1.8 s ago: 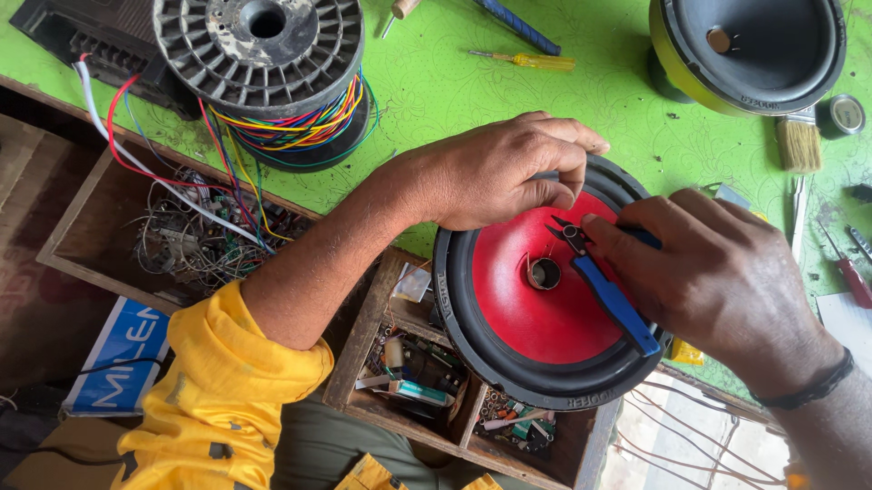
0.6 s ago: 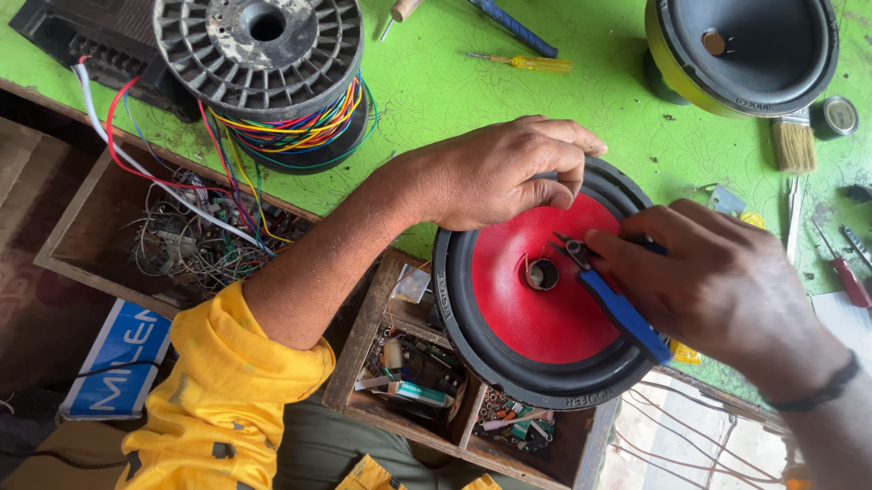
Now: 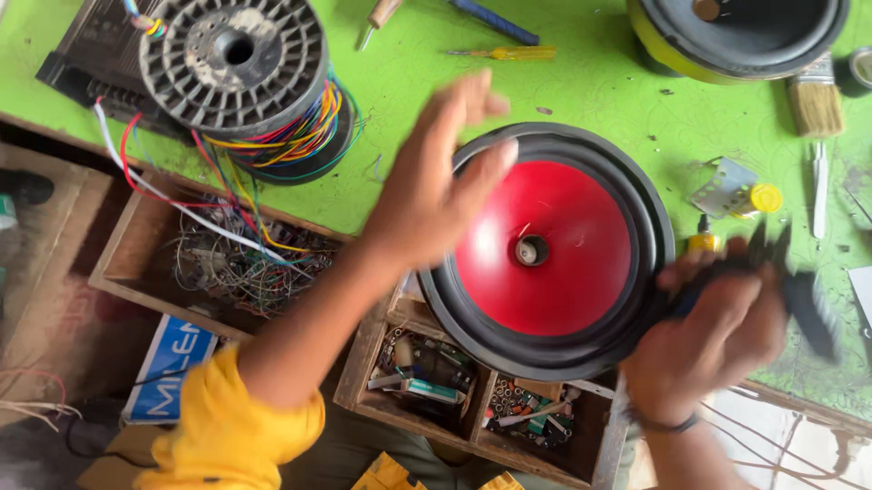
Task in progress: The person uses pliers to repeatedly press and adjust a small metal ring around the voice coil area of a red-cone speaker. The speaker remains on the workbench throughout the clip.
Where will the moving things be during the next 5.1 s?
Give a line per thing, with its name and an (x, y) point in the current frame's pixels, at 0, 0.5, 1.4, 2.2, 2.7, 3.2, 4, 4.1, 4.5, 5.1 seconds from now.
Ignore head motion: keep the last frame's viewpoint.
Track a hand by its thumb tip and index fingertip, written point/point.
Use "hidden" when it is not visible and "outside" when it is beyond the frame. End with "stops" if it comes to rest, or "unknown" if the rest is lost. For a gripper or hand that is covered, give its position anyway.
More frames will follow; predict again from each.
blue-handled cutting pliers: (777, 283) (669, 412) (589, 282) (590, 260) (585, 267) (579, 273) (598, 244) (588, 260) (598, 244) (589, 252)
red-cone speaker: (542, 250) (514, 249) (537, 247) stops
left hand: (517, 155)/(503, 102) (578, 203)/(533, 180) (582, 185)/(549, 181) (589, 184)/(557, 181) (589, 182)/(555, 179) (588, 178)/(557, 176) (582, 170)/(560, 162) stops
right hand: (736, 272)/(706, 250) (621, 356)/(638, 321) (587, 278)/(583, 241) (599, 246)/(595, 221) (592, 249)/(590, 223) (591, 268)/(584, 235) (609, 237)/(601, 204) (600, 243)/(593, 219) (609, 227)/(592, 190) (601, 234)/(592, 206)

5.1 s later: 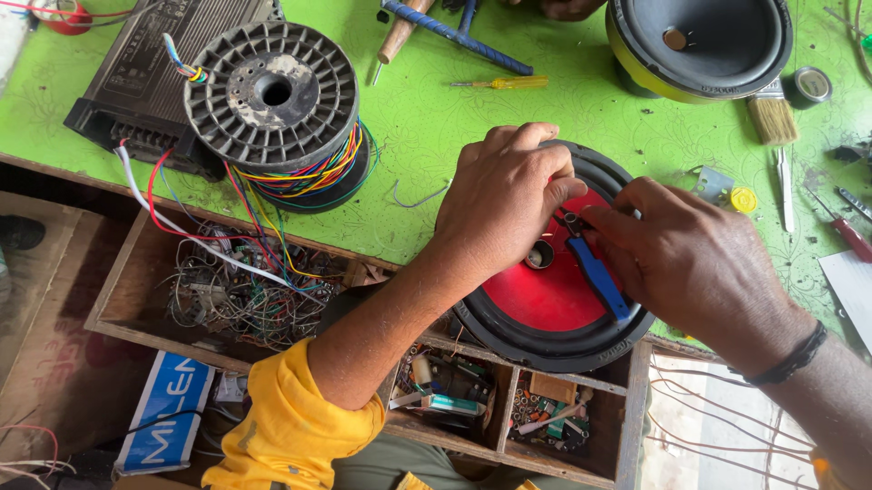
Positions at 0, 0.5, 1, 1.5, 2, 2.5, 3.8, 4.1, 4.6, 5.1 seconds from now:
blue-handled cutting pliers: (594, 259) (586, 271) (661, 250) (721, 187) (737, 171) stops
red-cone speaker: (548, 255) (547, 255) (547, 254) (556, 261) (569, 256) (572, 250) (574, 246) (572, 244) (562, 239) (560, 236)
left hand: (582, 186)/(560, 178) (581, 188)/(558, 182) (558, 165)/(550, 163) (475, 266)/(454, 230) (507, 230)/(500, 214) (543, 244)/(545, 233) (544, 260)/(552, 254) (547, 261)/(545, 249) (536, 248)/(528, 247) (546, 250)/(539, 233)
right hand: (602, 242)/(591, 216) (596, 256)/(588, 233) (678, 228)/(669, 199) (735, 179)/(749, 171) (588, 261)/(609, 227) (599, 269)/(597, 247) (602, 282)/(600, 262) (586, 278)/(584, 257) (583, 264)/(582, 245) (581, 264)/(579, 243)

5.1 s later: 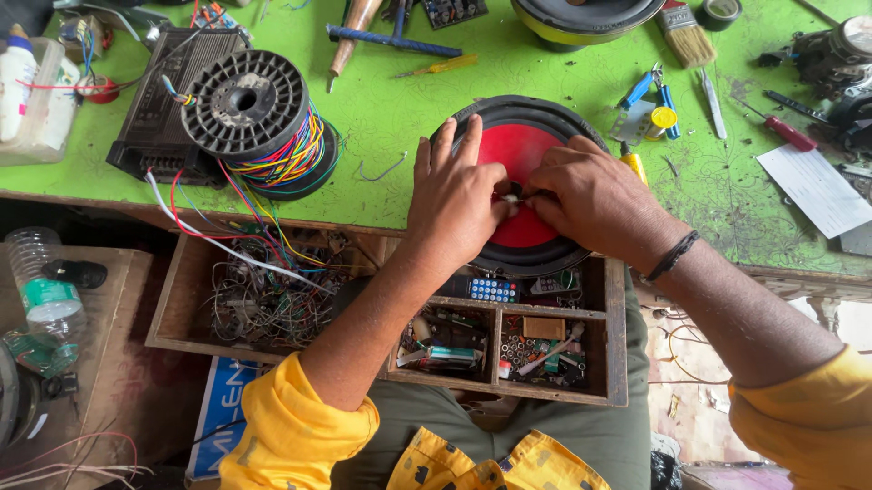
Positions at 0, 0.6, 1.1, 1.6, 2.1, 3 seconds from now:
right hand: (535, 208)/(532, 191) (532, 210)/(529, 195) (537, 210)/(533, 190) (533, 204)/(530, 185) (526, 201)/(522, 184) (523, 191)/(521, 175)

